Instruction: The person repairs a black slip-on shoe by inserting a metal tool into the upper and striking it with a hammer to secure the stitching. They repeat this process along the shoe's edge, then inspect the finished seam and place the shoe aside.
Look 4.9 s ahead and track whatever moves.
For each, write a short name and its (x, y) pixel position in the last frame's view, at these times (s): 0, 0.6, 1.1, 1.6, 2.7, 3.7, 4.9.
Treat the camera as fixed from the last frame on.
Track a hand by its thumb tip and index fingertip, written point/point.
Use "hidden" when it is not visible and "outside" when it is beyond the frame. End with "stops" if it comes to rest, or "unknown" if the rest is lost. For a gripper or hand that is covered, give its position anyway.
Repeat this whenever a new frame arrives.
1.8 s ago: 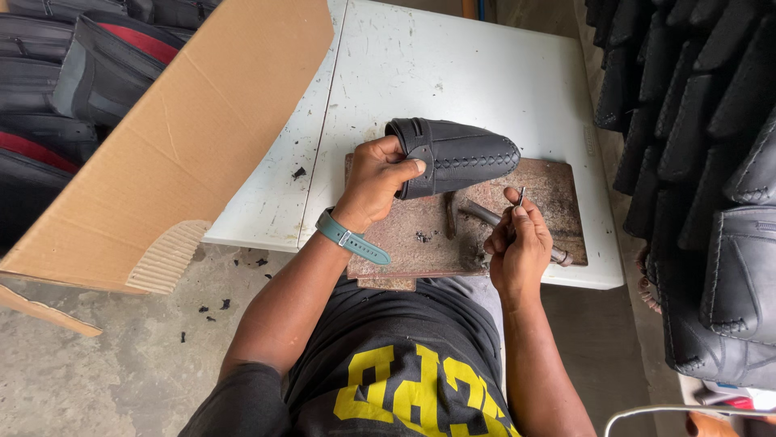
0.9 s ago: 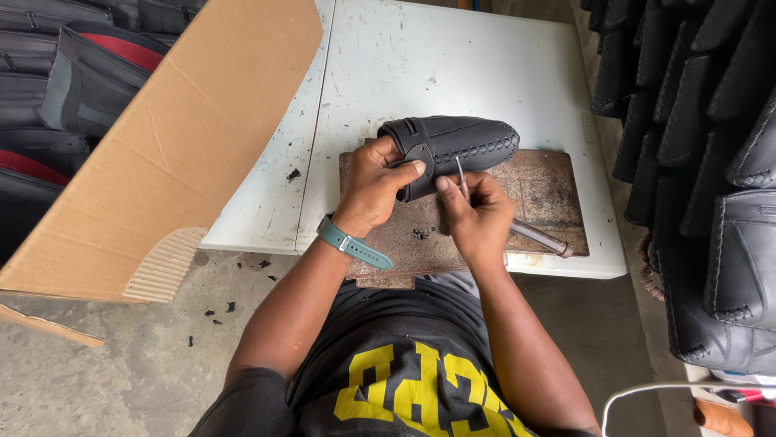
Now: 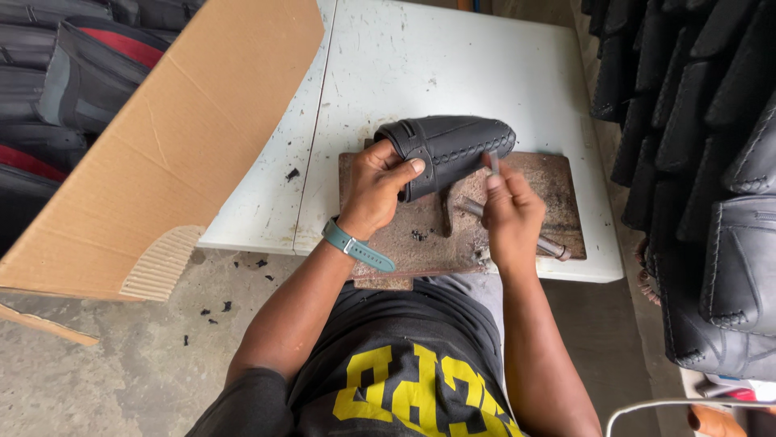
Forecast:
black leather shoe upper with red lining: (446, 149) (401, 131) (372, 143) (393, 138) (385, 146) (425, 164) (422, 174)
thin metal punch tool: (495, 168) (439, 165) (425, 181) (419, 199) (426, 186) (438, 206) (513, 182)
left hand: (422, 163)/(424, 148) (419, 171)/(417, 159) (405, 193)/(405, 184) (382, 151)/(379, 146) (423, 185)/(418, 181) (418, 209)/(409, 200) (406, 189)/(409, 186)
right hand: (489, 174)/(484, 158) (441, 184)/(438, 166) (433, 206)/(424, 185) (421, 210)/(424, 192) (420, 197)/(422, 198) (416, 215)/(424, 212) (503, 194)/(510, 169)

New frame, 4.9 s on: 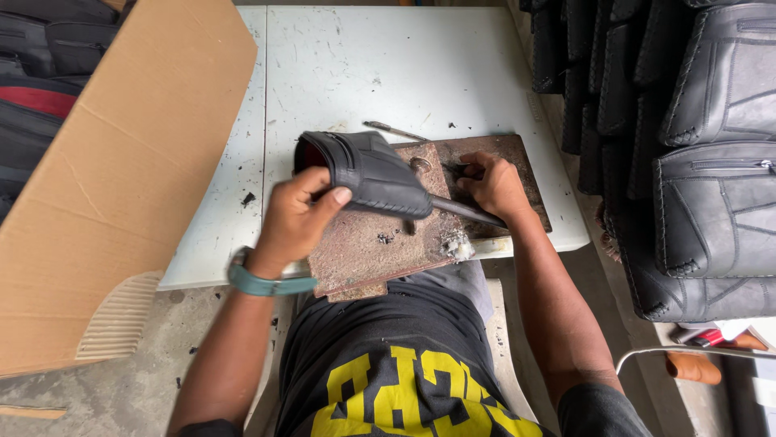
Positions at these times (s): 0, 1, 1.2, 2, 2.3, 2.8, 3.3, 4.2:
black leather shoe upper with red lining: (366, 174) (296, 342) (311, 317) (321, 303) (315, 302) (315, 304) (332, 302) (325, 299)
thin metal punch tool: (467, 168) (457, 185) (457, 185) (457, 185) (457, 185) (457, 185) (460, 178) (332, 229)
left hand: (351, 193)/(355, 190) (300, 313)/(277, 280) (311, 294)/(299, 264) (345, 259)/(328, 239) (343, 260)/(328, 236) (343, 281)/(337, 237) (341, 284)/(345, 230) (327, 214)/(341, 226)
right hand: (458, 181)/(461, 155) (343, 328)/(354, 311) (342, 311)/(362, 293) (342, 304)/(344, 272) (331, 325)/(327, 304) (347, 324)/(347, 294) (456, 179)/(465, 168) (337, 251)/(337, 235)

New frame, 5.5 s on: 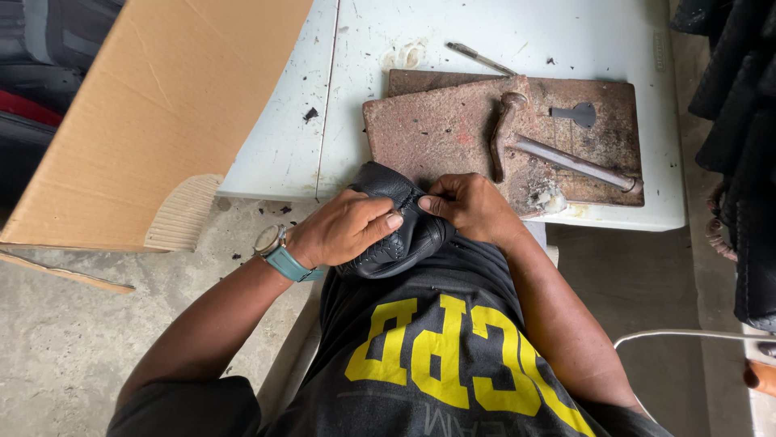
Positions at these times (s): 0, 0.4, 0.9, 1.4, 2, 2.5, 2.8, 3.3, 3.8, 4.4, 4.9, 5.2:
black leather shoe upper with red lining: (396, 231) (398, 229) (408, 233) (400, 231) (399, 251) (395, 271) (395, 277) (338, 296) (460, 101) (467, 146) (464, 149) (472, 167)
thin metal punch tool: (398, 211) (390, 210) (398, 232) (377, 196) (376, 212) (401, 203) (412, 200) (352, 227) (417, 39) (484, 21) (478, 52) (493, 88)
left hand: (400, 219)/(370, 226) (396, 214)/(386, 231) (402, 246)/(400, 258) (372, 203)/(363, 229) (377, 220)/(375, 242) (424, 196)/(395, 210) (404, 216)/(378, 209) (353, 244)/(337, 240) (426, 62)/(423, 39) (474, 55)/(454, 47) (474, 74)/(464, 81) (475, 111)/(458, 114)
right hand: (423, 203)/(431, 204) (441, 214)/(450, 187) (452, 230)/(458, 197) (446, 223)/(453, 199) (436, 225)/(419, 224) (446, 243)/(437, 247) (444, 259)/(431, 247) (383, 287)/(360, 256) (492, 126)/(465, 62) (516, 133)/(512, 71) (496, 135)/(494, 86) (499, 149)/(497, 99)

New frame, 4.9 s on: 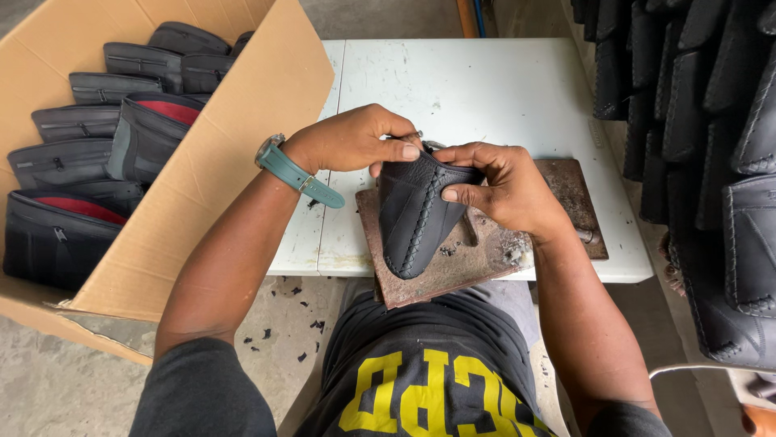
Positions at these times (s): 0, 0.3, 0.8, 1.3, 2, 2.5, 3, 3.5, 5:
black leather shoe upper with red lining: (421, 209) (429, 222) (441, 229) (438, 241) (365, 353) (337, 350) (345, 342) (359, 327) (378, 293)
thin metal punch tool: (409, 138) (421, 160) (448, 171) (444, 193) (381, 284) (364, 299) (360, 286) (381, 276) (390, 243)
left hand: (418, 154)/(416, 160) (424, 180)/(415, 183) (451, 189)/(449, 191) (447, 214)/(444, 214) (381, 304)/(365, 299) (350, 316)/(348, 302) (350, 306)/(353, 292) (374, 292)/(379, 281) (397, 256)/(398, 251)
right hand: (442, 196)/(436, 161) (447, 207)/(439, 170) (462, 213)/(463, 179) (453, 235)/(458, 199) (404, 335)/(405, 319) (373, 346)/(379, 333) (372, 332)/(374, 319) (384, 316)/(396, 304) (391, 333)/(391, 302)

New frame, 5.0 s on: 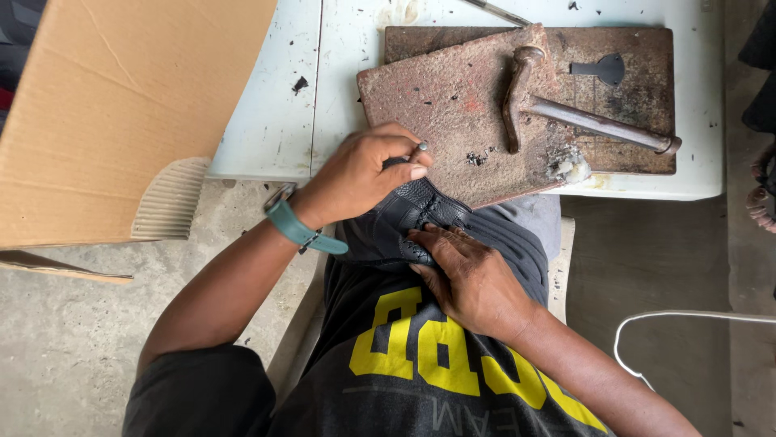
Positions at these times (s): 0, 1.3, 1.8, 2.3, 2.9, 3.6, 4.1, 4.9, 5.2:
black leather shoe upper with red lining: (400, 221) (405, 231) (407, 231) (411, 231) (411, 232) (386, 227) (389, 229) (394, 245) (389, 246)
thin metal punch tool: (416, 153) (415, 164) (416, 163) (427, 187) (418, 188) (398, 147) (412, 157) (405, 171) (403, 182)
metal hammer: (572, 117) (572, 117) (558, 109) (703, 63) (594, 86) (571, 133) stops
left hand: (425, 172)/(426, 164) (426, 193)/(416, 184) (428, 191)/(419, 182) (434, 204)/(426, 198) (432, 205)/(430, 202) (410, 166)/(397, 165) (424, 181)/(416, 178) (428, 199)/(417, 194) (423, 210)/(408, 203)
right hand: (416, 270)/(417, 234) (568, 131)/(599, 100) (551, 126)/(568, 105) (644, 112)/(672, 102) (593, 116)/(613, 94) (446, 266)/(422, 216) (457, 260)/(426, 214) (476, 269)/(438, 226) (464, 279)/(435, 232)

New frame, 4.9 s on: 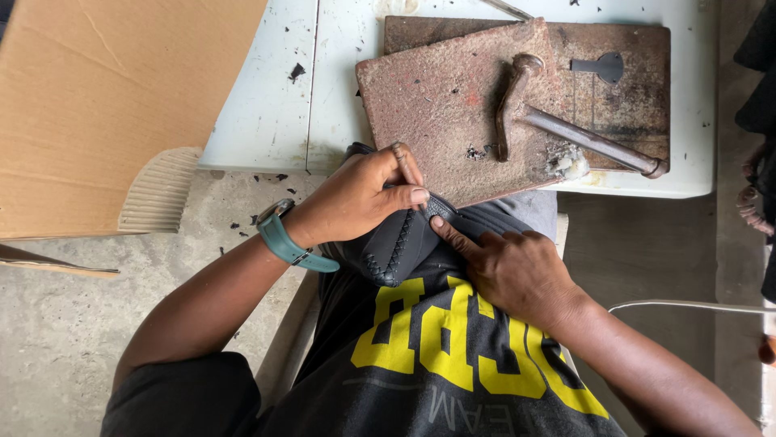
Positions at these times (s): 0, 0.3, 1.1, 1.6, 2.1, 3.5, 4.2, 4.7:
black leather shoe upper with red lining: (390, 239) (385, 240) (390, 253) (378, 253) (357, 229) (297, 329) outside (499, 51)
thin metal punch tool: (404, 165) (401, 177) (376, 221) (354, 245) (335, 155) (314, 232) outside outside
left hand: (425, 194)/(415, 189) (420, 205)/(405, 198) (403, 245)/(394, 237) (384, 266)/(381, 257) (354, 169)/(363, 159) (312, 278)/(291, 266) outside outside
right hand: (470, 263)/(433, 220) (458, 273)/(430, 226) (449, 238)/(428, 223) (432, 262)/(418, 229) (409, 213)/(395, 182) (362, 286)/(338, 278) outside outside

